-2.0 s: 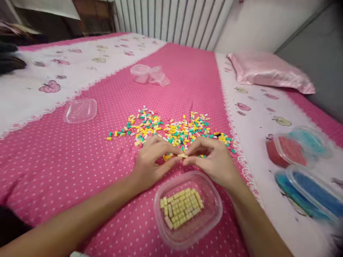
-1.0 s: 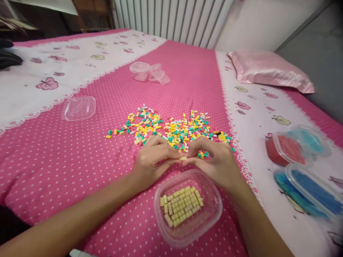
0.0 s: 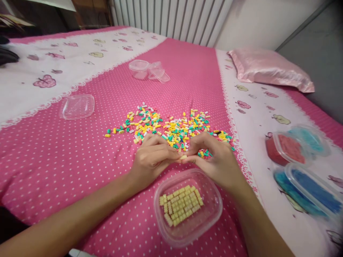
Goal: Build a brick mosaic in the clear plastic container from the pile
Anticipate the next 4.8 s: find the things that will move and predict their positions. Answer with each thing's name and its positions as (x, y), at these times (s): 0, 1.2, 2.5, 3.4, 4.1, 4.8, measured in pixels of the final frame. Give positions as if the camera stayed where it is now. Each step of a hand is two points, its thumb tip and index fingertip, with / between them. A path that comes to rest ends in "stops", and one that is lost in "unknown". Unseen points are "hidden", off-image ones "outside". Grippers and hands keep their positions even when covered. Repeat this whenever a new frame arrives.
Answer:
small pale yellow brick: (183, 157) (179, 153) (182, 154) (172, 146) (180, 155) (179, 156)
left hand: (181, 158)/(183, 158) (178, 155)/(179, 154) (183, 156)/(181, 155) (172, 146)/(172, 148) (179, 154)/(180, 155) (175, 153)/(178, 155)
right hand: (185, 156)/(192, 154) (184, 155)/(189, 149) (185, 157)/(189, 147) (207, 138)/(208, 136) (199, 162)/(198, 162) (203, 159)/(201, 160)

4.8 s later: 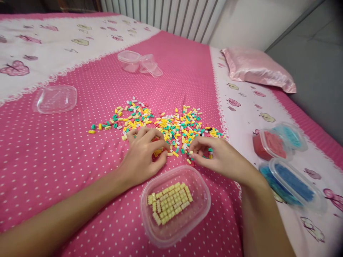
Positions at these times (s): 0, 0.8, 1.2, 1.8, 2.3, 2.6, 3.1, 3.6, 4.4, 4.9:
small pale yellow brick: (169, 154) (181, 160) (190, 164) hidden hidden hidden hidden hidden hidden hidden
left hand: (165, 150)/(169, 153) (184, 161)/(191, 164) (187, 165)/(192, 164) (187, 179)/(183, 182) (186, 176)/(182, 181) (185, 171)/(180, 180) (186, 177)/(180, 183) (178, 177)/(175, 183) (180, 176)/(177, 181) (179, 178)/(180, 180)
right hand: (193, 156)/(191, 157) (185, 164)/(185, 164) (195, 167)/(190, 168) (207, 157)/(197, 155) (203, 159)/(198, 159) (203, 159)/(200, 161) (204, 159)/(201, 162) (203, 160)/(201, 163) stops

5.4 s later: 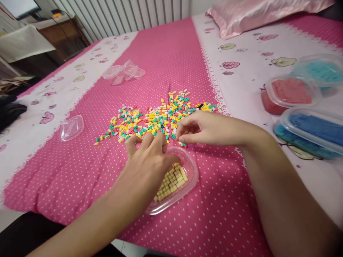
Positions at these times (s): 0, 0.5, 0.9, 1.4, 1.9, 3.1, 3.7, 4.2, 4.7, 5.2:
clear plastic container with yellow brick mosaic: (170, 181) (170, 181) (170, 181) (170, 181) (170, 181) (151, 199) (153, 202) stops
left hand: (172, 162)/(176, 164) (170, 162)/(179, 167) (173, 163)/(180, 171) (172, 166)/(175, 170) (162, 168)/(168, 167) (125, 184)/(135, 173) (131, 189)/(138, 174) (131, 187)/(140, 176) (131, 187)/(140, 173) (128, 186)/(139, 173)
right hand: (182, 140)/(181, 145) (182, 140)/(178, 145) (182, 140)/(178, 144) (183, 141)/(177, 145) (181, 142)/(176, 145) (156, 170)/(148, 155) (148, 178)/(136, 179) (147, 178)/(132, 182) (150, 177)/(135, 178) (152, 177)/(135, 180)

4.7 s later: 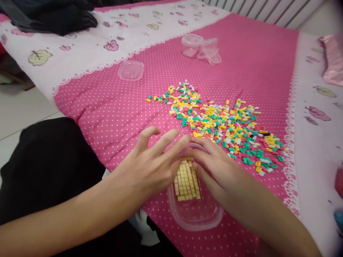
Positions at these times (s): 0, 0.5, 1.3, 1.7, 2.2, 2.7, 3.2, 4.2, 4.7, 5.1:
clear plastic container with yellow brick mosaic: (195, 186) (195, 186) (194, 187) (195, 187) (195, 188) (195, 187) (195, 188) (197, 184) (200, 191) (202, 198)
left hand: (178, 158)/(185, 151) (177, 156)/(183, 150) (176, 158)/(182, 152) (177, 156)/(183, 151) (178, 157)/(182, 153) (176, 157)/(182, 151) (176, 158)/(181, 153) (180, 156)/(185, 150) (180, 163)/(180, 161) (179, 171)/(183, 168)
right hand: (194, 162)/(176, 151) (195, 162)/(177, 153) (194, 164)/(177, 155) (194, 165)/(178, 155) (194, 164)/(177, 157) (194, 165)/(177, 156) (192, 166)/(176, 158) (202, 155)/(191, 151) (218, 176)/(201, 166) (212, 181)/(197, 176)

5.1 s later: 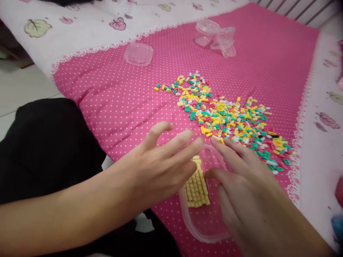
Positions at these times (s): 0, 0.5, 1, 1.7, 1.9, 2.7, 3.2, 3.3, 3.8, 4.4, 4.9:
clear plastic container with yellow brick mosaic: (206, 193) (207, 192) (206, 192) (207, 194) (208, 194) (207, 195) (207, 194) (207, 193) (198, 186) (189, 178) (193, 178)
left hand: (185, 164)/(189, 162) (187, 166)/(188, 161) (192, 167)/(193, 162) (186, 163)/(185, 162) (186, 163)/(185, 162) (184, 160)/(185, 161) (183, 162)/(185, 162) (183, 164)/(187, 160) (173, 192)/(198, 133) (170, 178)/(190, 136) (176, 186)/(194, 134)
right hand: (217, 177)/(200, 171) (217, 176)/(206, 174) (216, 175)/(203, 164) (217, 204)/(217, 197) (218, 202)/(214, 194) (223, 197)/(209, 187) (224, 200)/(209, 182) (239, 198)/(216, 179) (261, 134)/(248, 124) (231, 130)/(235, 125) (231, 127)/(231, 128)

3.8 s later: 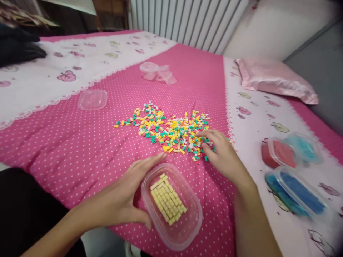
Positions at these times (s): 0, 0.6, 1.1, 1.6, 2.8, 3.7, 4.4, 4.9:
clear plastic container with yellow brick mosaic: (171, 206) (166, 201) (167, 200) (173, 193) (173, 190) stops
left hand: (155, 222)/(160, 159) (151, 209)/(156, 163) (157, 214)/(159, 160) (167, 204)/(160, 169) (166, 193)/(163, 170) (174, 198)/(163, 169) stops
right hand: (205, 142)/(195, 137) (189, 143)/(191, 138) (188, 141)/(189, 141) (194, 144)/(190, 140) (171, 177)/(165, 184) (177, 182)/(171, 185) (176, 179)/(167, 179) (173, 179)/(167, 182)

